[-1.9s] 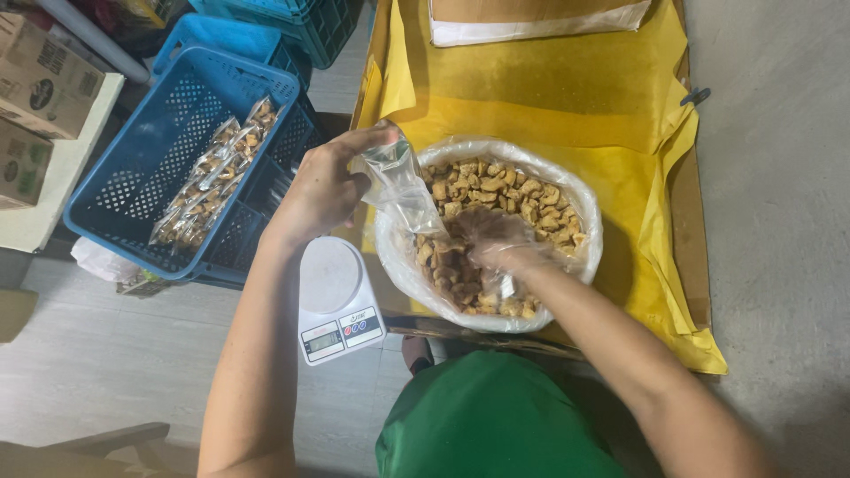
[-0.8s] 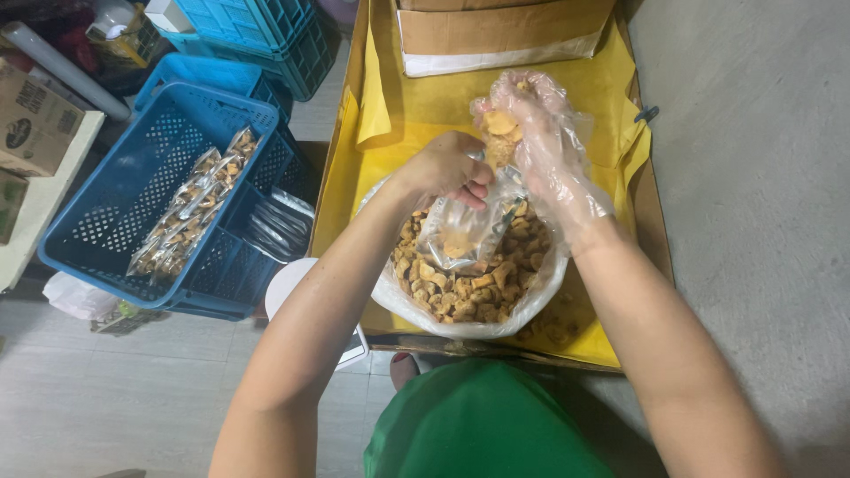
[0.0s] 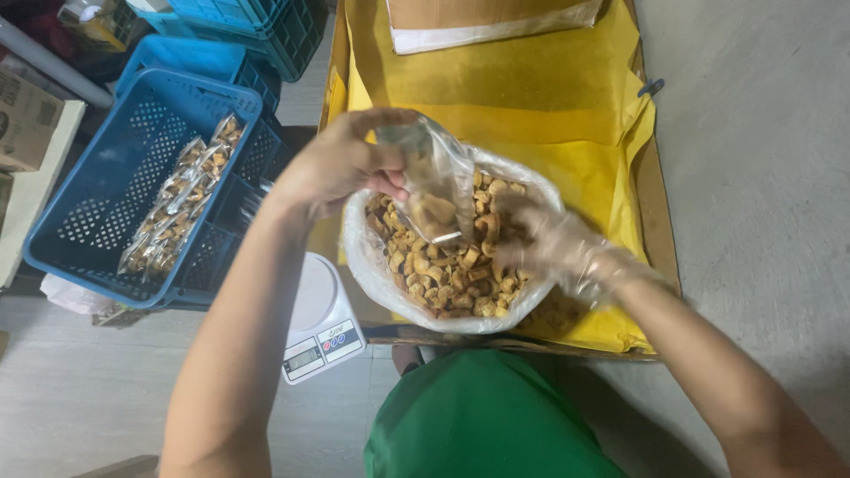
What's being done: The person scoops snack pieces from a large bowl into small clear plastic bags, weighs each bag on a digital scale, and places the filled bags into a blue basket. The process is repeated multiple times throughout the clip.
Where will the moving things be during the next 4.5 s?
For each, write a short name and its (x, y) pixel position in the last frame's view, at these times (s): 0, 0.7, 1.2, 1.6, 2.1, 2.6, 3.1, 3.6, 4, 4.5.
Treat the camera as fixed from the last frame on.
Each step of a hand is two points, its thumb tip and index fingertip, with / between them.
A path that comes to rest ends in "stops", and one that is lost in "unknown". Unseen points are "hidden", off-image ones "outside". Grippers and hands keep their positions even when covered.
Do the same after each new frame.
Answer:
clear plastic pouch: (432, 182) (400, 180) (395, 178) (445, 195) (465, 208) (448, 185) (407, 171) (386, 172) (395, 171) (464, 217)
handful of golden snack pieces: hidden hidden (471, 227) (504, 135) (480, 129) hidden hidden hidden hidden hidden
handful of golden snack pieces: hidden hidden hidden hidden hidden hidden hidden hidden (474, 216) (502, 129)
left hand: (406, 164)/(413, 120) (373, 174)/(378, 127) (372, 180)/(376, 125) (433, 198)/(439, 139) (469, 180)/(469, 139) (430, 170)/(443, 128) (389, 156)/(391, 115) (375, 156)/(367, 119) (367, 178)/(378, 119) (485, 176)/(480, 144)
right hand: (509, 248)/(501, 192) (449, 279)/(445, 230) (463, 255)/(454, 236) (480, 152)/(481, 127) (488, 95)/(480, 98) (540, 122)/(539, 125) (418, 295)/(408, 233) (440, 274)/(420, 240) (466, 225)/(452, 199) (527, 82)/(521, 75)

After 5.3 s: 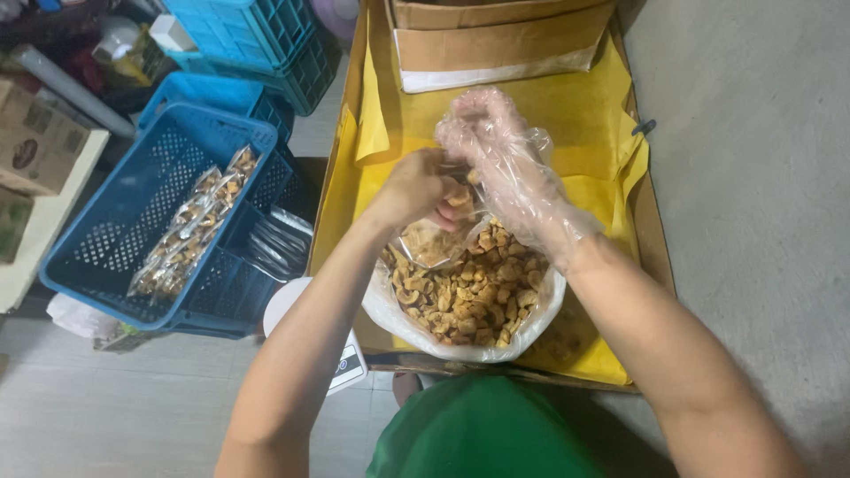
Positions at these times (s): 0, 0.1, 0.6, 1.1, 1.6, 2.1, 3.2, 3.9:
clear plastic pouch: (442, 223) (444, 206) (438, 214) (428, 215) (446, 228) (408, 222) (266, 296) (267, 301)
left hand: (449, 183)/(460, 149) (438, 181)/(452, 142) (424, 202)/(442, 172) (413, 212)/(423, 175) (433, 200)/(445, 173) (368, 218)/(389, 176) (186, 298)/(201, 295) (303, 457)/(288, 477)
right hand: (454, 118)/(463, 96) (466, 107)/(472, 83) (517, 201)/(510, 187) (478, 281)/(463, 273) (456, 202)/(427, 170) (478, 239)/(465, 216) (443, 272)/(439, 249) (445, 258)/(438, 248)

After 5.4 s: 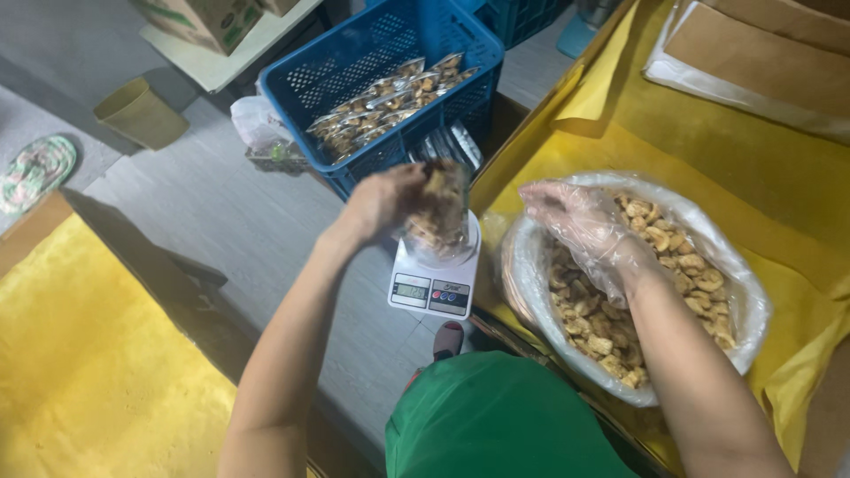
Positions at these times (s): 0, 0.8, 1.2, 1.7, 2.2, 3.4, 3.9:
clear plastic pouch: (437, 208) (677, 108) (704, 68) (735, 83) (725, 60) (705, 113) (698, 158)
left hand: (416, 197)/(421, 173) (716, 58)/outside (719, 174)/(671, 52) (703, 196)/(690, 52) (718, 167)/(694, 46) (722, 93)/outside (785, 126)/(771, 112)
right hand: (527, 212)/(522, 193) (677, 220)/(659, 207) (669, 232)/(701, 198) (687, 212)/(689, 195) (716, 208)/(679, 181) (719, 232)/(688, 207) (702, 255)/(688, 228)

